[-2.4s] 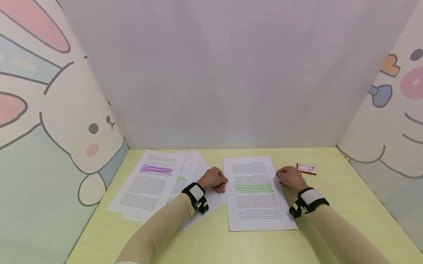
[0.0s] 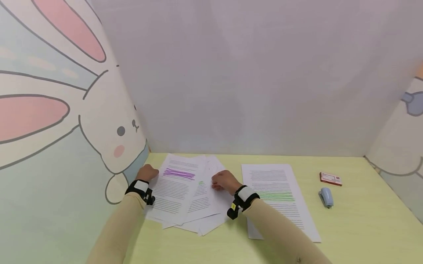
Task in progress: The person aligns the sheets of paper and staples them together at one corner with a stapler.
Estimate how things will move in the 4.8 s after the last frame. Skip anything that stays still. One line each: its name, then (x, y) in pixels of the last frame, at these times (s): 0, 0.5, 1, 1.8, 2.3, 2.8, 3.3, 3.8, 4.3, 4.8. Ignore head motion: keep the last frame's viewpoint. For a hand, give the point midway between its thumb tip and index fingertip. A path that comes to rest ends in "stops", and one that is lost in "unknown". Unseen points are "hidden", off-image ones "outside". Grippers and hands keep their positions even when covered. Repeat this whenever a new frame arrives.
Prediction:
printed sheet with thick purple highlighting: (174, 188) (185, 193) (190, 192) (201, 191) (208, 191) (219, 186) (239, 183) (256, 187) (265, 193) (272, 196)
left hand: (157, 174) (166, 178) (175, 178) (185, 175) (193, 176) (201, 170) (219, 169) (233, 174) (241, 183) (247, 186)
right hand: (215, 179) (217, 178) (224, 175) (225, 176) (229, 177) (241, 171) (261, 168) (276, 171) (286, 177) (291, 178)

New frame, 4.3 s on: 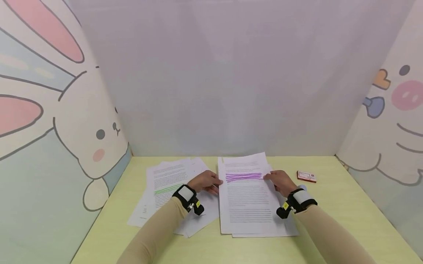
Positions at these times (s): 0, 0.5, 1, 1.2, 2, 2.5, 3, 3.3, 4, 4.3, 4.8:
printed sheet with thick purple highlighting: (247, 192) (254, 195) (256, 194) (257, 195) stops
left hand: (224, 183) (230, 186) stops
right hand: (267, 176) (271, 177) (273, 178) (273, 179) stops

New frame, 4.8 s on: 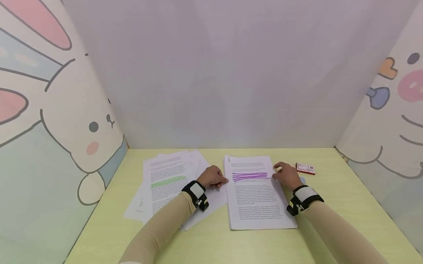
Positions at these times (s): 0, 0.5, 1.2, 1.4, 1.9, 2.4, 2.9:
left hand: (228, 182) (229, 172) (229, 160) (228, 160) (229, 159) (228, 159) (197, 157)
right hand: (275, 173) (272, 175) (269, 174) (268, 174) (268, 172) (267, 171) (264, 169)

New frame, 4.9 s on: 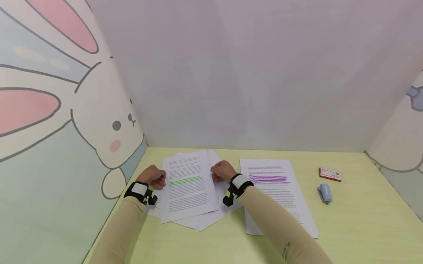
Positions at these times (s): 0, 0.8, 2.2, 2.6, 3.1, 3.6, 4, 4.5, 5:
printed sheet with thin green highlighting: (187, 185) (187, 180) (195, 171) (206, 169) (222, 170) (237, 171) (251, 174) (266, 179) (270, 186)
left hand: (167, 177) (166, 174) (178, 162) (188, 159) (203, 161) (217, 162) (230, 165) (243, 169) (247, 175)
right hand: (214, 170) (212, 171) (222, 165) (233, 163) (249, 165) (264, 166) (279, 169) (294, 173) (300, 179)

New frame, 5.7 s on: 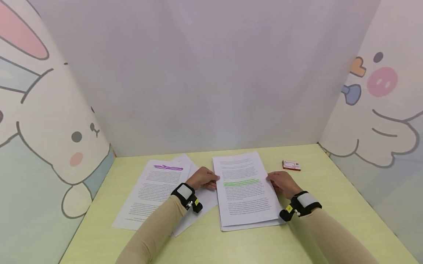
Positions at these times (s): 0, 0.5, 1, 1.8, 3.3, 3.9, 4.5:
left hand: (222, 179) (221, 181) (220, 184) (219, 183) (218, 182) (218, 182) (192, 167)
right hand: (269, 177) (269, 179) (269, 180) (272, 182) (272, 185) (272, 184) (253, 172)

